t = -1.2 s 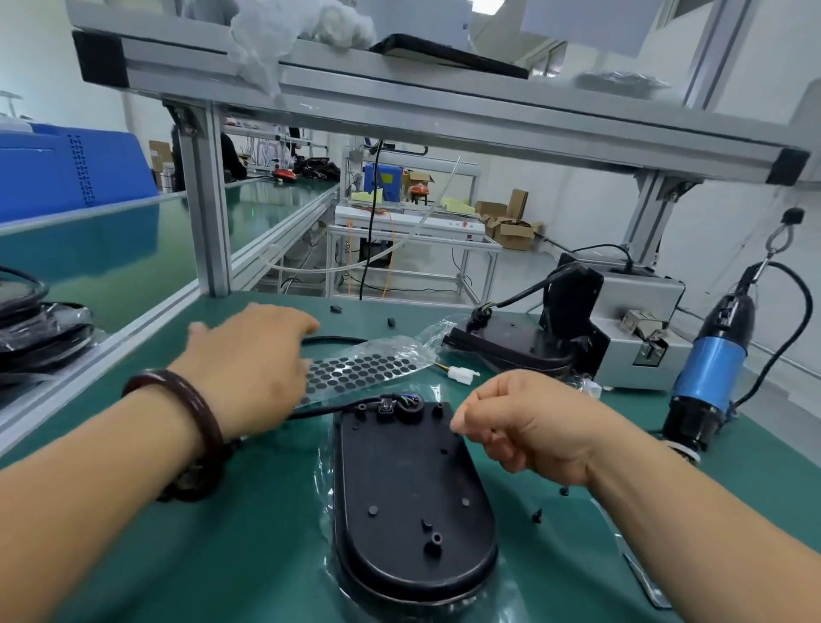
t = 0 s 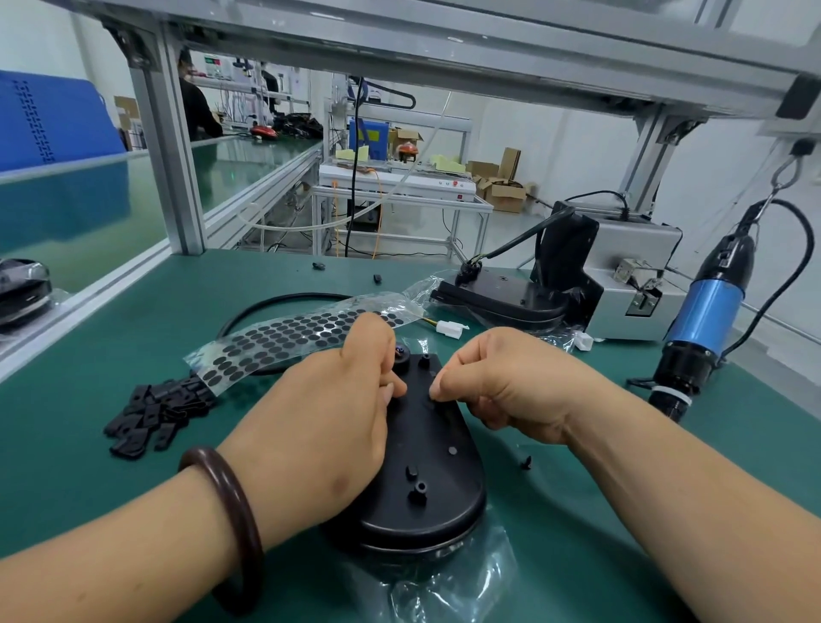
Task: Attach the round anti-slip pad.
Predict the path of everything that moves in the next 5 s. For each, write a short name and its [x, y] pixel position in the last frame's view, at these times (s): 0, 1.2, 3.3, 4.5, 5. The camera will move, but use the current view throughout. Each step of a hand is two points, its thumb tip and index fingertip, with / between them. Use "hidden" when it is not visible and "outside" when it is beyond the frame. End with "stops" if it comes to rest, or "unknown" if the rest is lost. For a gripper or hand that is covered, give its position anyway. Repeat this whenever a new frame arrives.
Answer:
black oval housing with cable: [417, 456] [426, 466] [380, 430] [310, 340] outside
left hand: [384, 376]/[391, 362] [441, 402]/[415, 405] [497, 437]/[521, 332] unknown
right hand: [432, 402]/[441, 403] [476, 309]/[490, 343] [413, 289]/[407, 302] [348, 300]/[317, 283] outside

